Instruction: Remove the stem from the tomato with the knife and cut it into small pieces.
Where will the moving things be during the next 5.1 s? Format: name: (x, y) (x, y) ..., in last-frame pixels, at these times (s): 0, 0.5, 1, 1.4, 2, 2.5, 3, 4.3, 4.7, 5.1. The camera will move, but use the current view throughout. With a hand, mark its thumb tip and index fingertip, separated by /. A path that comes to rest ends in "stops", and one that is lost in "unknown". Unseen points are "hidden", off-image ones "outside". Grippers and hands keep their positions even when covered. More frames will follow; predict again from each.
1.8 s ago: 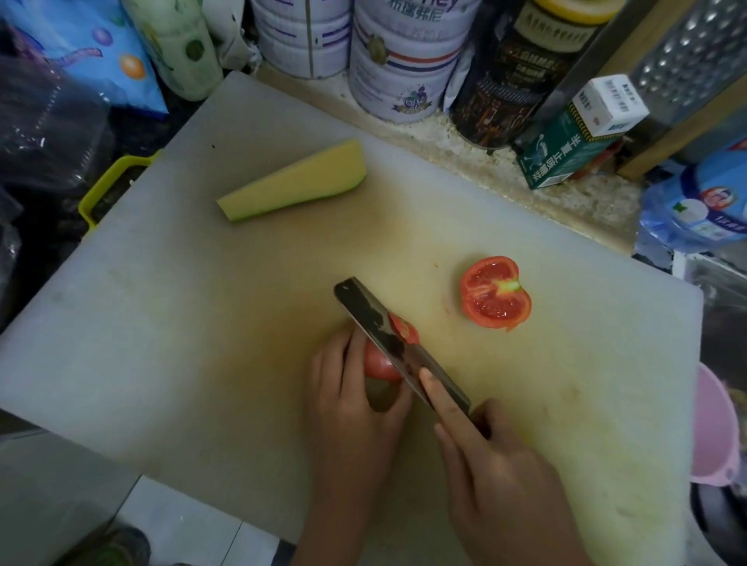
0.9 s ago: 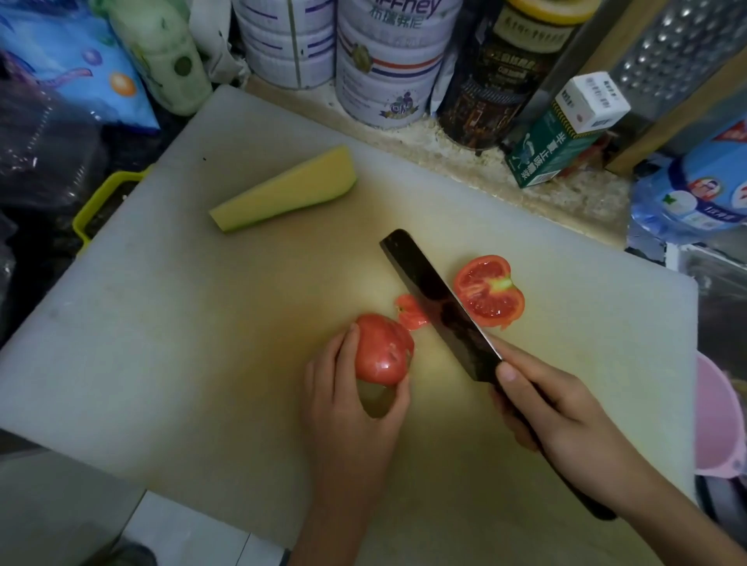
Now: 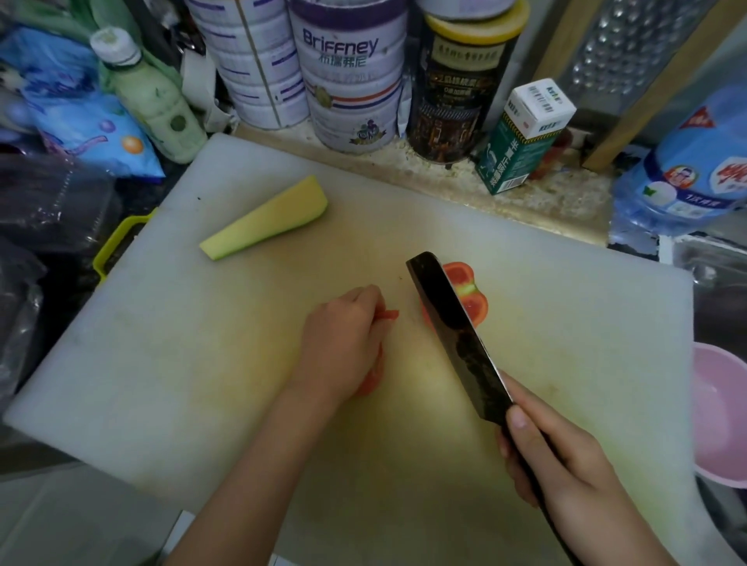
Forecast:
black kitchen knife: (476, 369) (450, 393) (94, 416) (52, 398) (383, 401) (429, 397) (412, 415) (467, 393) (480, 395) (477, 390)
tomato half: (370, 373) (370, 373) (370, 373) (370, 373) (370, 373) (356, 361) (366, 357) (370, 351) (373, 355) (376, 359)
tomato end scrap: (386, 314) (351, 303) outside outside outside hidden hidden hidden hidden hidden
left hand: (391, 315)/(376, 317) (348, 307)/(349, 302) outside outside (317, 394)/(320, 326) (359, 390)/(365, 338) (375, 376)/(358, 335) (395, 360)/(368, 333) (403, 329)/(409, 328) (402, 337)/(403, 345)
right hand: (514, 413)/(488, 365) (485, 450)/(461, 392) (150, 479)/(91, 403) (92, 436)/(31, 407) (406, 444)/(387, 386) (460, 467)/(440, 399) (442, 467)/(418, 411) (494, 468)/(482, 404) (505, 466)/(490, 396) (496, 459)/(483, 392)

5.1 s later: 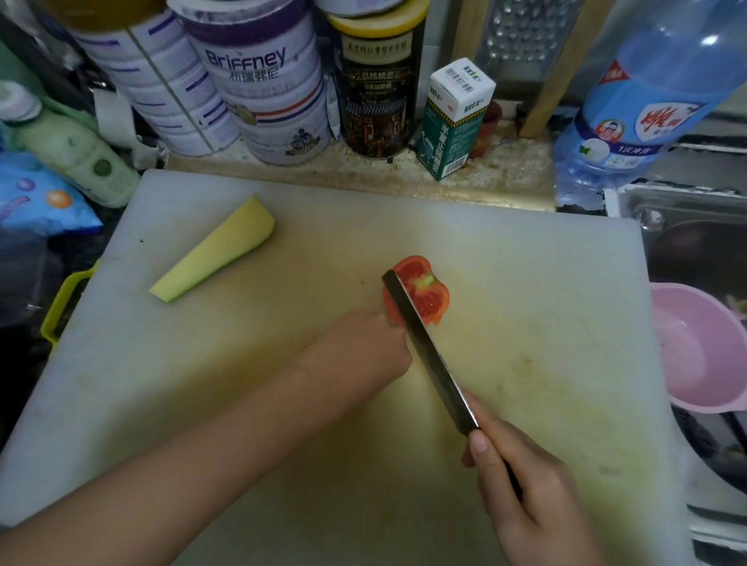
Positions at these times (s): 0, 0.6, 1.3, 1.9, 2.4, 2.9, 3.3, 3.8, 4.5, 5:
black kitchen knife: (446, 383) (429, 383) (390, 415) (343, 386) (320, 368) (307, 369) (294, 359) (298, 348) (213, 399) outside
tomato half: (350, 369) (357, 373) (346, 372) (318, 392) (315, 396) (355, 376) stops
thin tomato scrap: hidden (357, 330) (340, 324) (308, 352) (300, 355) (299, 352) (297, 347) (292, 344) (167, 376) hidden
left hand: (371, 341)/(376, 348) (358, 325)/(351, 338) (333, 319)/(343, 329) (308, 355)/(310, 351) (300, 357)/(303, 351) (295, 352)/(296, 350) (289, 345)/(291, 347) (288, 344)/(290, 345) (160, 370)/(160, 369) outside
right hand: (474, 447)/(452, 383) (459, 449)/(440, 381) (415, 489)/(395, 417) (358, 389)/(338, 409) (324, 393)/(331, 356) (311, 388)/(331, 335) (283, 404)/(298, 353) (307, 397)/(325, 323) (221, 421)/(215, 361) (3, 509)/outside

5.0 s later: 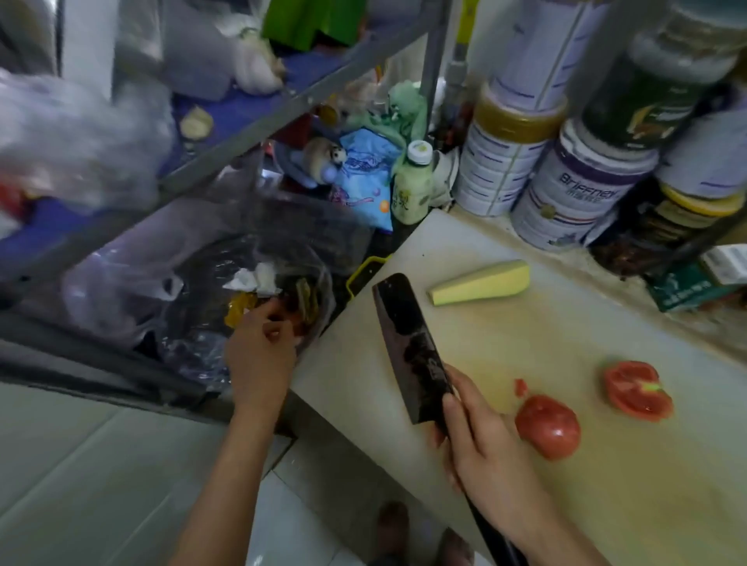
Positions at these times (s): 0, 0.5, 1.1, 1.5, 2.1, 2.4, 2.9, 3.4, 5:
black kitchen knife: (423, 373) (577, 418) (688, 476) (687, 479) (649, 461) (646, 470) (632, 479) (623, 455) hidden
left hand: (282, 321)/(280, 302) (473, 402)/(467, 370) (574, 431)/(542, 384) (542, 399)/(545, 385) (564, 460)/(536, 387) (561, 455)/(554, 395) (553, 453)/(553, 402) (561, 457)/(563, 403) (572, 462)/(560, 407)
right hand: (444, 395)/(421, 363) (582, 452)/(580, 410) (707, 518)/(695, 471) (713, 523)/(691, 471) (673, 500)/(653, 462) (674, 513)/(654, 481) (654, 542)/(636, 498) (646, 505)/(623, 468) unknown

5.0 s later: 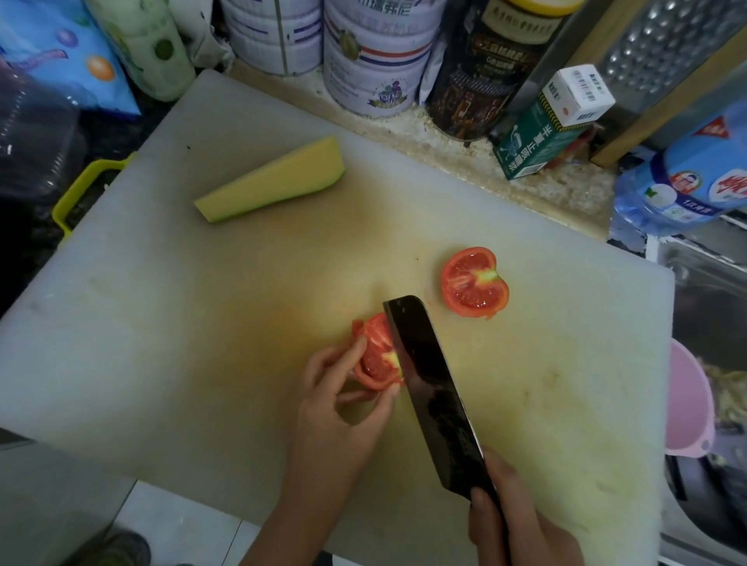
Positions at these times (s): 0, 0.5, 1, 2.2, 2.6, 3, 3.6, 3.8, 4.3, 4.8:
black kitchen knife: hidden (432, 401) (448, 397) (441, 382) (441, 388) (435, 390) (427, 373) (433, 387) (429, 371) (433, 374)
tomato half: (379, 352) (390, 343) (380, 338) (374, 337) (371, 340) stops
tomato stem piece: hidden hidden hidden (391, 348) (389, 351) (390, 350) (388, 351) (387, 350) (389, 353) (369, 358)
left hand: (398, 395)/(375, 334) (400, 382)/(378, 325) (393, 377)/(376, 321) (382, 366)/(374, 314) (374, 365)/(375, 317) (375, 369)/(376, 319) (375, 369)/(372, 319) (375, 367)/(372, 318) (412, 368)/(401, 340) (367, 379)/(374, 368)

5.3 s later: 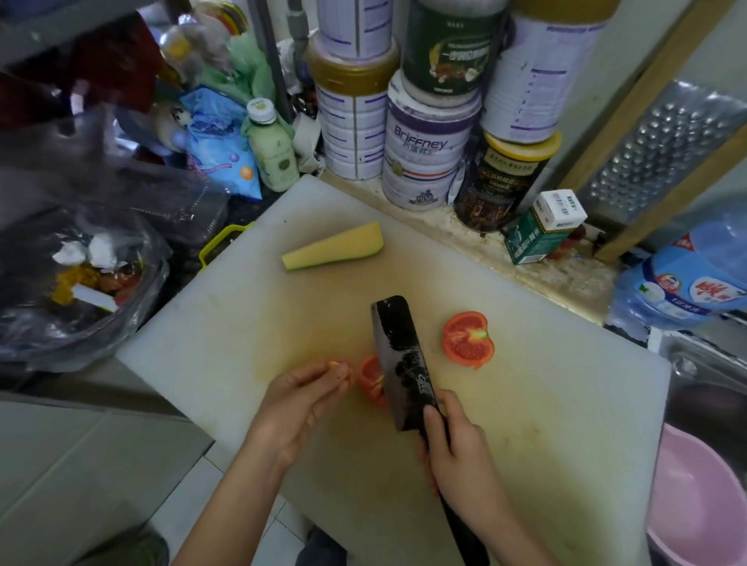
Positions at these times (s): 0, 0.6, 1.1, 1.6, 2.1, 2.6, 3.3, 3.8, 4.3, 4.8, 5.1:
black kitchen knife: (411, 392) (234, 325) (226, 318) (382, 374) (458, 440) (433, 412) (384, 398) (368, 391) (382, 405) (366, 371) (413, 403)
tomato half: (373, 380) (373, 380) (373, 380) (373, 380) (390, 382) (370, 381) (344, 378) (343, 377) (337, 375) (313, 374) (310, 373)
tomato stem piece: (338, 366) (139, 310) hidden hidden hidden hidden hidden hidden hidden hidden hidden
left hand: (343, 373)/(346, 364) (144, 318)/(137, 301) (92, 289)/(88, 263) (310, 355)/(315, 310) (389, 413)/(394, 346) (381, 415)/(362, 358) (362, 402)/(341, 352) (365, 408)/(344, 358) (359, 402)/(338, 359) (329, 400)/(314, 352) (321, 399)/(311, 340)
right hand: (424, 408)/(416, 404) (248, 332)/(240, 333) (244, 323)/(228, 322) (394, 394)/(379, 378) (465, 472)/(458, 442) (445, 442)/(434, 417) (395, 429)/(390, 409) (376, 427)/(378, 413) (389, 464)/(392, 438) (368, 399)/(374, 400) (419, 430)/(424, 440)

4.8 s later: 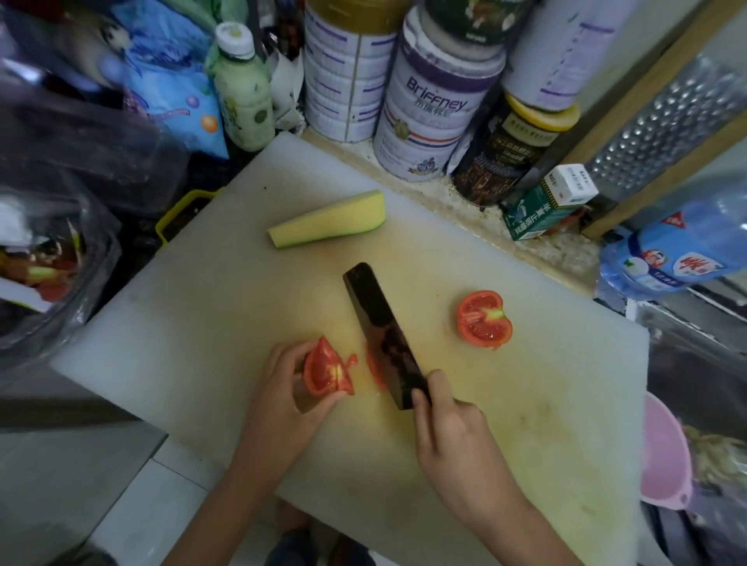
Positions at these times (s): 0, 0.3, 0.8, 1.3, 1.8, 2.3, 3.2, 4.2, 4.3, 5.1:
black kitchen knife: (399, 364) (457, 396) (488, 374) (526, 327) (493, 353) (428, 404) (388, 414) (386, 369) (393, 351) (377, 378)
tomato half: (328, 370) (323, 368) (311, 361) (311, 361) (317, 357) (326, 366) (338, 367) (330, 366) (328, 363) (327, 360)
tomato quarter: (377, 364) (377, 364) (406, 351) (429, 269) stops
left hand: (348, 397)/(329, 345) (338, 397)/(320, 330) (412, 365)/(393, 298) (443, 293)/(418, 235) (388, 374)/(320, 300) (342, 392)/(325, 330) (345, 392)/(334, 338) (349, 391)/(328, 337) (348, 389)/(320, 324) (343, 383)/(331, 331)
right hand: (406, 395)/(412, 396) (467, 424)/(476, 435) (501, 397)/(509, 405) (543, 345)/(542, 356) (511, 372)/(495, 363) (443, 437)/(448, 437) (405, 438)/(398, 444) (395, 406)/(406, 420) (405, 388)/(414, 402) (390, 416)/(395, 425)

